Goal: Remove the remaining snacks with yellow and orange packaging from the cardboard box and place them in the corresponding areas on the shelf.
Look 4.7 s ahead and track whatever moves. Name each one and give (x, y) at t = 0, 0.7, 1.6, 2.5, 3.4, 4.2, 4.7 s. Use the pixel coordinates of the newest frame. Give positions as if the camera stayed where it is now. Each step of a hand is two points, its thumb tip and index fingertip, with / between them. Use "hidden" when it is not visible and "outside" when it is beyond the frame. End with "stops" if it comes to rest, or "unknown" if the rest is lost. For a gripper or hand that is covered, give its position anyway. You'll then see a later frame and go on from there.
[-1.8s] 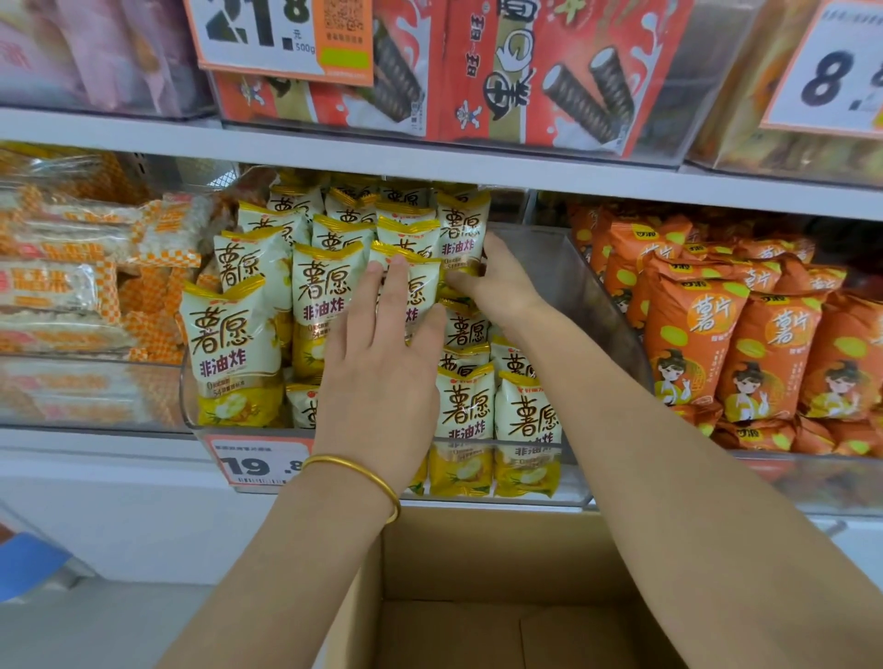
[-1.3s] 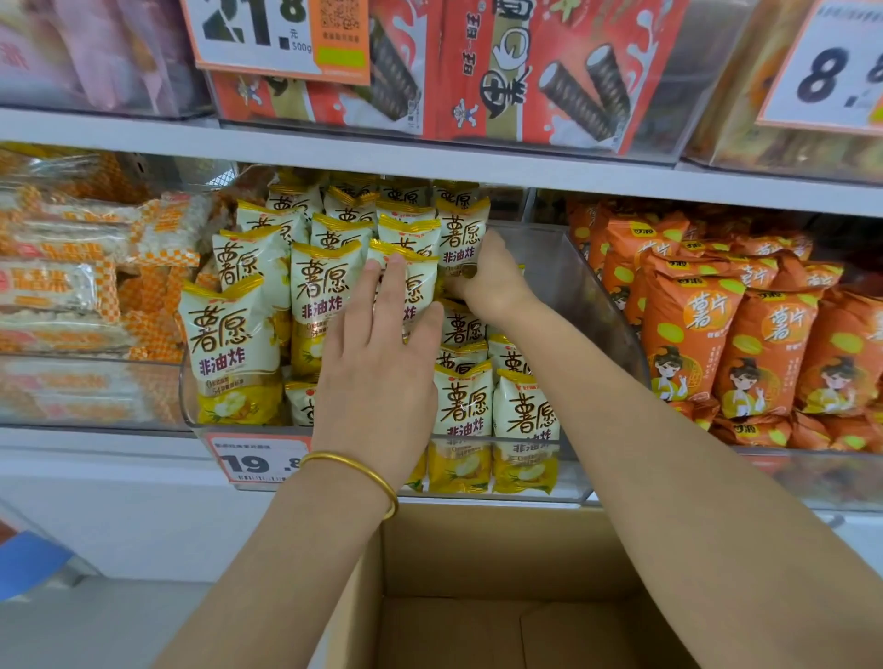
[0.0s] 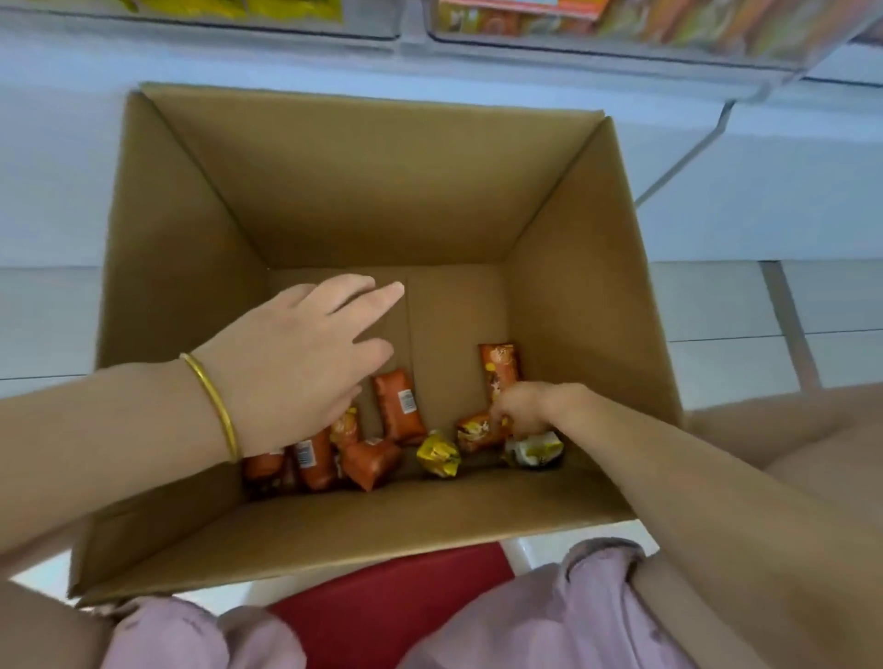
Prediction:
yellow and white snack pack: (534, 450) (442, 347) (341, 267) (292, 39) outside outside hidden
yellow and white snack pack: (439, 454) (439, 454) (423, 428) (368, 95) outside hidden hidden
left hand: (333, 396)/(361, 359) (405, 371)/(423, 278) (337, 313)/(300, 250) (326, 129)/(259, 3) (301, 34)/(277, 3) outside outside
right hand: (517, 432)/(496, 431) (465, 325)/(446, 320) (432, 409)/(417, 404) (412, 29)/(389, 68) outside/(409, 55) unknown

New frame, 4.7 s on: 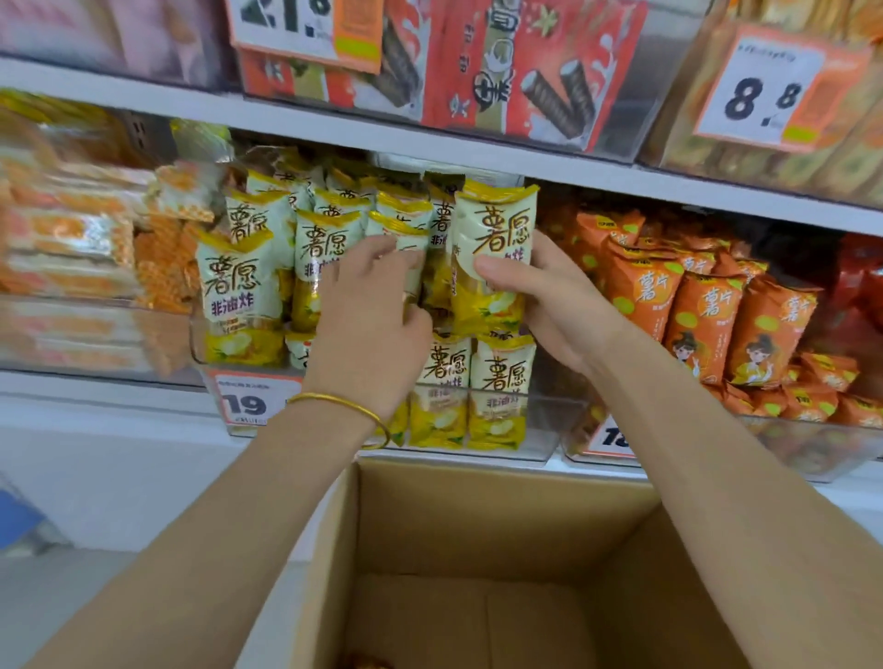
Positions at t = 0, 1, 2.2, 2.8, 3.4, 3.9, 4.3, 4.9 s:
yellow and white snack pack: (493, 258) (464, 258) (448, 267) (451, 280) stops
left hand: (406, 305)/(411, 250) (406, 320)/(408, 263) (392, 339)/(405, 276) (392, 373)/(423, 322) outside outside outside outside
right hand: (462, 270)/(466, 239) (437, 258)/(477, 237) (440, 268)/(471, 219) (482, 305)/(496, 253) outside outside outside outside

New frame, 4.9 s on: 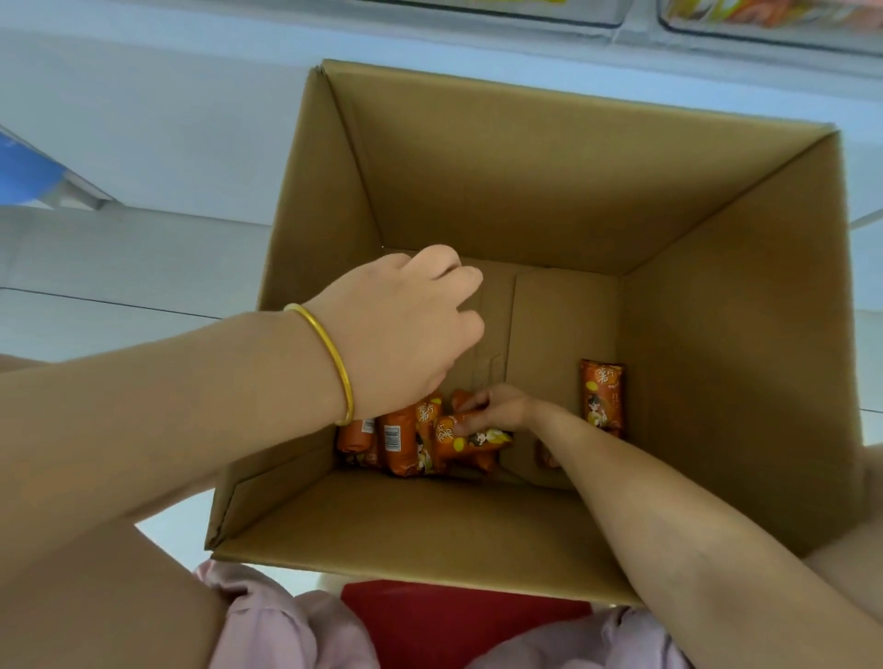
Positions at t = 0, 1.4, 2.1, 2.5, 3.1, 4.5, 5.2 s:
orange chip pack: (469, 437) (699, 12) (638, 124) (655, 99) hidden hidden hidden
orange chip pack: (476, 457) outside outside outside hidden hidden hidden
left hand: (444, 348)/(454, 322) outside/(690, 32) outside outside unknown
right hand: (452, 424)/(454, 408) outside outside unknown

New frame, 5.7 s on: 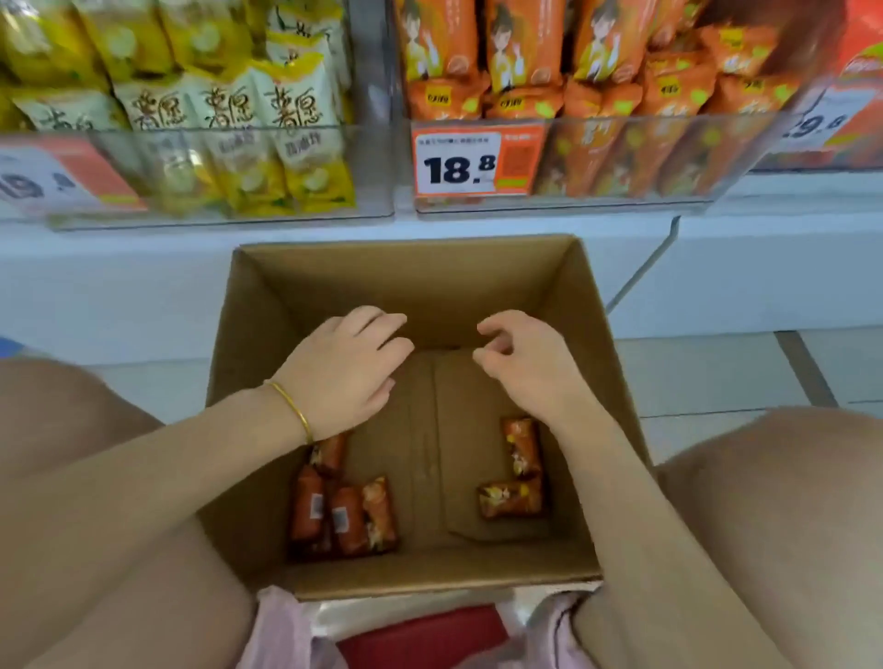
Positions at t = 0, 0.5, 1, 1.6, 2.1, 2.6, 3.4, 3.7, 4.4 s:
orange chip pack: (510, 498) (510, 498) (483, 455) (418, 407) (389, 316) (422, 276) (468, 255) (760, 113) outside
orange chip pack: (521, 446) (521, 446) (511, 421) (445, 345) (486, 256) (492, 283) (518, 279) (655, 242) outside
left hand: (374, 392)/(390, 356) (386, 410)/(400, 381) (387, 435)/(398, 407) (434, 358)/(430, 375) (405, 296)/(389, 274) (447, 302)/(439, 281) (490, 299)/(469, 242) (645, 208)/(645, 139) outside
right hand: (475, 343)/(474, 316) (522, 499)/(499, 456) (490, 467)/(491, 445) (423, 413)/(436, 385) (481, 273)/(506, 214) (468, 268)/(479, 256) (531, 269)/(493, 238) (777, 212)/(655, 168) outside

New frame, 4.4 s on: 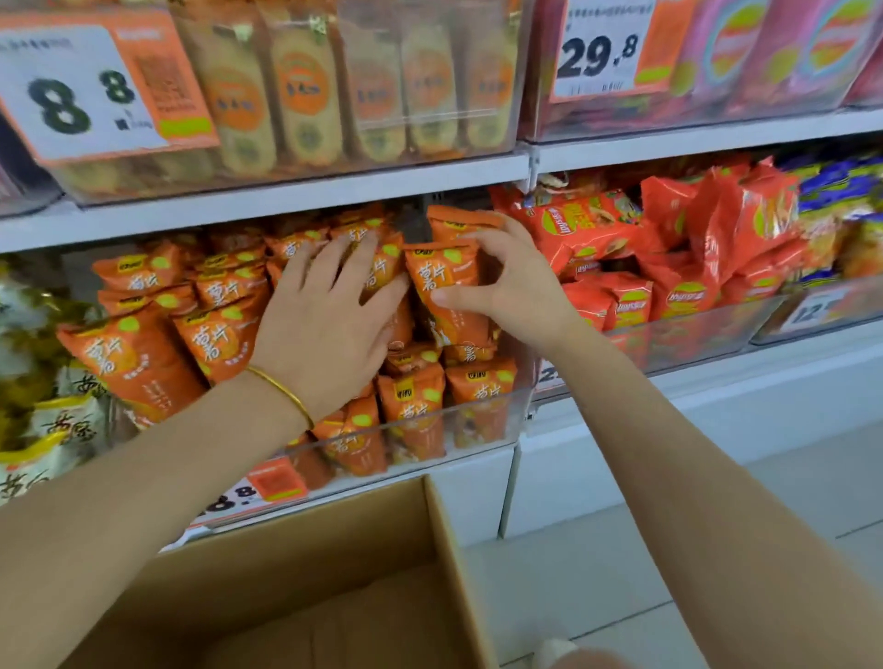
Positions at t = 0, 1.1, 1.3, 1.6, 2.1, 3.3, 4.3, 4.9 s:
orange chip pack: (453, 292) (441, 266) (435, 263) (441, 268) (433, 266) (427, 254) (414, 239) (425, 236)
left hand: (382, 324)/(385, 281) (365, 328)/(386, 271) stops
right hand: (429, 298)/(443, 246) (416, 245)/(433, 231) (395, 239)/(414, 229) (389, 244)/(419, 224) (404, 252)/(412, 242) (442, 263)/(443, 220) (394, 261)/(401, 244) (401, 247)/(429, 230)

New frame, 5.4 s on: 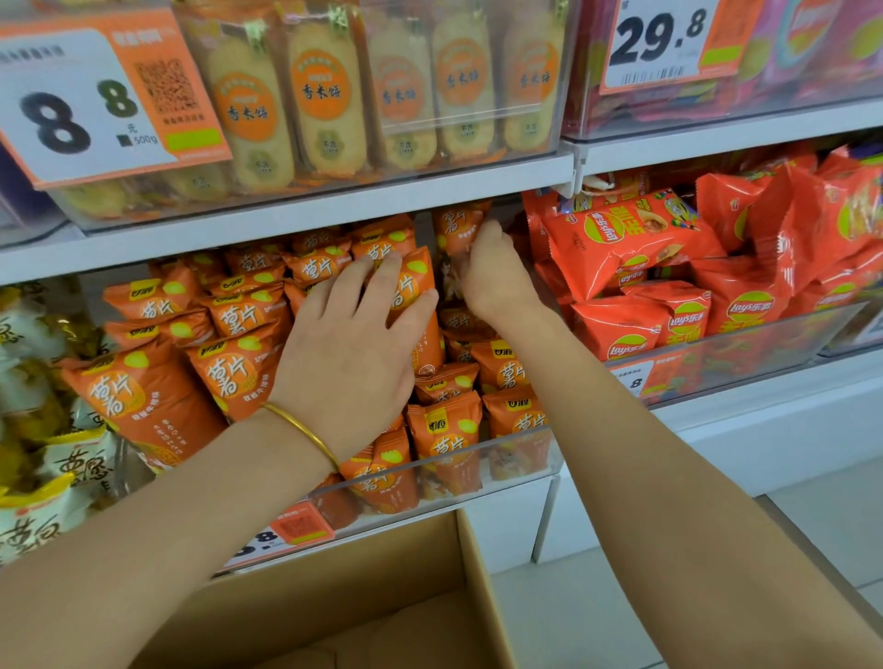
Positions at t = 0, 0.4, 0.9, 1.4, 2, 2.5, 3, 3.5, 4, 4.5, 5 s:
orange chip pack: (459, 237) (448, 239) (447, 238) (446, 238) (440, 237) (453, 243) (444, 236) (445, 239) (439, 264) hidden hidden
left hand: (391, 354)/(415, 290) (391, 357)/(414, 291) (394, 350)/(415, 290) (401, 348)/(417, 288) (399, 349)/(417, 288) (407, 344)/(415, 289) (406, 343)/(415, 291) (409, 343)/(415, 293) (369, 412)/(382, 350) outside outside
right hand: (467, 264)/(485, 230) (475, 265)/(479, 229) (443, 261)/(467, 237) (417, 269)/(463, 231) (437, 272)/(456, 229) (438, 273)/(471, 236) (430, 272)/(482, 213) (434, 277)/(479, 228) (473, 386)/(470, 329) outside outside

